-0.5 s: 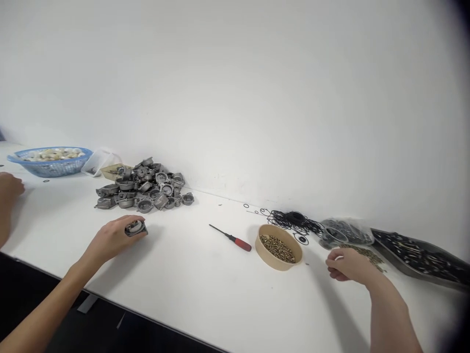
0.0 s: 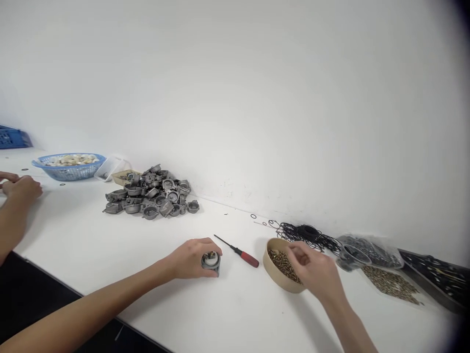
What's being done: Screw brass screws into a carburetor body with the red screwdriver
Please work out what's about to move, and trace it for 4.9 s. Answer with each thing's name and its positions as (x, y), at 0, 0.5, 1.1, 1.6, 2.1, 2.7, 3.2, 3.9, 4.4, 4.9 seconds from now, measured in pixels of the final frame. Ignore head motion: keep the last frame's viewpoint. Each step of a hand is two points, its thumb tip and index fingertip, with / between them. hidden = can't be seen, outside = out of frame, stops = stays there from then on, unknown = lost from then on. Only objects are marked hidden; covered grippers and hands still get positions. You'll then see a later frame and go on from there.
grey metal carburetor body: (211, 262) (213, 261) (213, 261) (213, 261) (213, 261) (215, 265) (219, 269) stops
grey metal carburetor bowl cover: (167, 209) (168, 207) (169, 204) (208, 234) (218, 249) (215, 251) (221, 256) stops
brass screw: hidden hidden hidden hidden hidden hidden hidden (280, 251) (224, 279) (220, 283)
left hand: (215, 275)/(220, 256) (191, 225)/(195, 205) (171, 208)/(171, 200) (204, 250)/(210, 222) (222, 267)/(220, 238) (221, 270)/(216, 245) (217, 280)/(239, 248) (208, 257)/(217, 244) (221, 300)/(226, 277) (220, 290)/(226, 288)
right hand: (289, 250)/(289, 252) (277, 252)/(276, 255) (284, 249)/(283, 253) (283, 259)/(276, 256) unknown

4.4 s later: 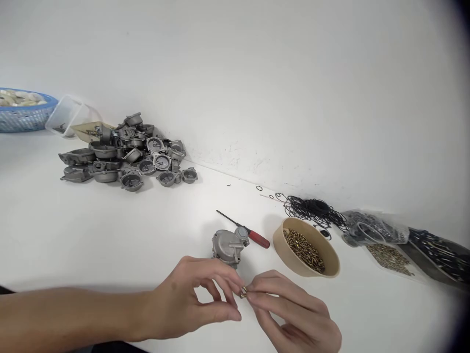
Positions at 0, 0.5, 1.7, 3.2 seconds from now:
brass screw: (245, 291) (237, 292) (243, 258) (242, 258)
brass screw: (242, 294) (234, 290) (218, 234) (218, 235)
left hand: (239, 320)/(247, 289) (234, 298)/(245, 298) (218, 233)/(219, 231) (214, 231)/(218, 236)
right hand: (259, 295)/(251, 306) (248, 297)/(240, 303) (248, 259)/(246, 260) (250, 260)/(245, 261)

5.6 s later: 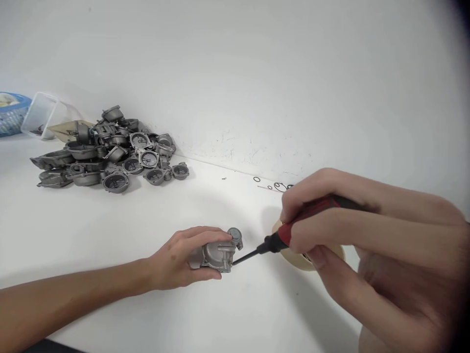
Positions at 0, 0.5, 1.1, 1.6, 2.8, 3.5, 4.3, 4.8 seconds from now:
red-handled screwdriver: (283, 237) (277, 237) (278, 238) (262, 250) (261, 244) (258, 242) (255, 246) (254, 244)
right hand: (311, 232)/(303, 257) (302, 231)/(291, 255) (316, 233)/(304, 260) (282, 242)/(265, 253) (271, 241)/(249, 207) (268, 242)/(249, 206) (266, 244)/(243, 208) (260, 250)/(248, 219)

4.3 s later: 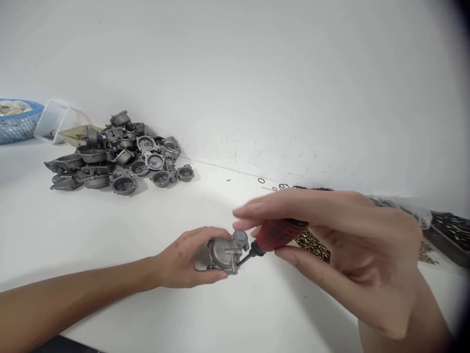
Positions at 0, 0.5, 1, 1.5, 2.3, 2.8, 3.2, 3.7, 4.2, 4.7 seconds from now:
red-handled screwdriver: (263, 242) (263, 240) (261, 238) (262, 246) (259, 245) (261, 243) (297, 234) (259, 245) (263, 239) (263, 239)
left hand: (223, 276)/(231, 238) (224, 277)/(231, 239) (224, 276)/(231, 239) (223, 275)/(231, 240) (226, 276)/(233, 240) (227, 277)/(234, 240) (222, 291)/(226, 238) (224, 291)/(229, 241) stops
right hand: (272, 243)/(251, 208) (267, 248)/(256, 218) (267, 246)/(252, 207) (270, 255)/(258, 221) (266, 260)/(262, 216) (272, 247)/(272, 211) (315, 234)/(337, 187) (265, 245)/(273, 202) (272, 237)/(274, 197) (266, 244)/(264, 205)

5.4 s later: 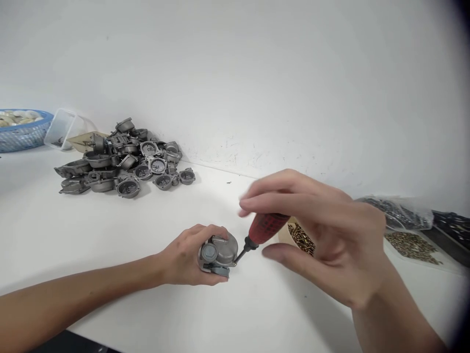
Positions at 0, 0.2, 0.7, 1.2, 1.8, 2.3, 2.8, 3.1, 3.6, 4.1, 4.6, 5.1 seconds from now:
grey metal carburetor body: (217, 257) (216, 256) (216, 257) (215, 257) (216, 256) (216, 256) (216, 254) (215, 253) (214, 251) (215, 249) stops
grey metal carburetor bowl cover: (222, 248) (222, 248) (223, 248) (222, 247) (222, 247) (222, 247) (222, 245) (221, 243) (220, 241) stops
red-handled screwdriver: (256, 236) (257, 240) (254, 233) (256, 236) (256, 233) (258, 235) (253, 232) (249, 222) (249, 219) (245, 214) (241, 213) (238, 214)
brass screw: (235, 263) (234, 262) (234, 263) (234, 263) (234, 262) (234, 261) (234, 259) (233, 257) (231, 254) (231, 250) stops
left hand: (225, 277)/(227, 240) (223, 279)/(227, 239) (222, 278)/(227, 239) (222, 279)/(227, 239) (222, 277)/(227, 237) (222, 276)/(227, 238) (222, 274)/(226, 237) (223, 271)/(225, 235) (222, 268)/(223, 232) stops
right hand: (260, 242)/(244, 208) (258, 249)/(249, 217) (260, 237)/(239, 208) (258, 244)/(248, 214) (261, 240)/(243, 204) (259, 242)/(251, 205) (251, 244)/(252, 206) (255, 229)/(245, 194) (252, 221)/(245, 185) (239, 212)/(242, 182) (240, 214)/(245, 178) (239, 215)/(244, 177)

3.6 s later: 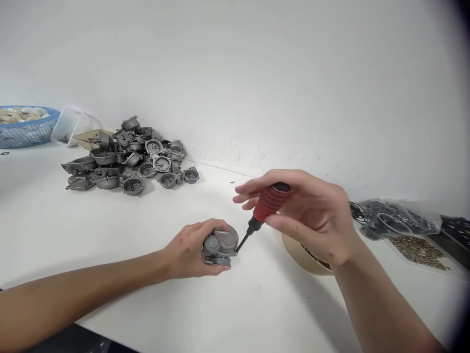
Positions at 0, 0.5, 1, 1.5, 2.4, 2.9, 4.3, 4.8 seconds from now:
grey metal carburetor body: (219, 250) (220, 248) (218, 246) (219, 246) (216, 240) (214, 237) (244, 258) (418, 233)
grey metal carburetor bowl cover: (224, 240) (224, 238) (223, 237) (223, 238) (218, 231) (217, 226) (253, 261) (445, 234)
red-handled screwdriver: (258, 218) (255, 213) (254, 213) (253, 213) (265, 199) hidden (331, 243) (331, 243)
brass screw: (236, 253) (236, 249) (235, 248) (235, 249) (233, 239) hidden hidden hidden
left hand: (226, 267)/(228, 231) (227, 263)/(225, 229) (226, 264)/(226, 229) (225, 264)/(227, 229) (225, 256)/(223, 223) (225, 249)/(221, 220) (230, 253)/(238, 223) (224, 272)/(229, 274)
right hand: (261, 220)/(255, 184) (247, 211)/(252, 181) (247, 213)/(255, 177) (247, 215)/(254, 175) (267, 193)/(277, 166) unknown

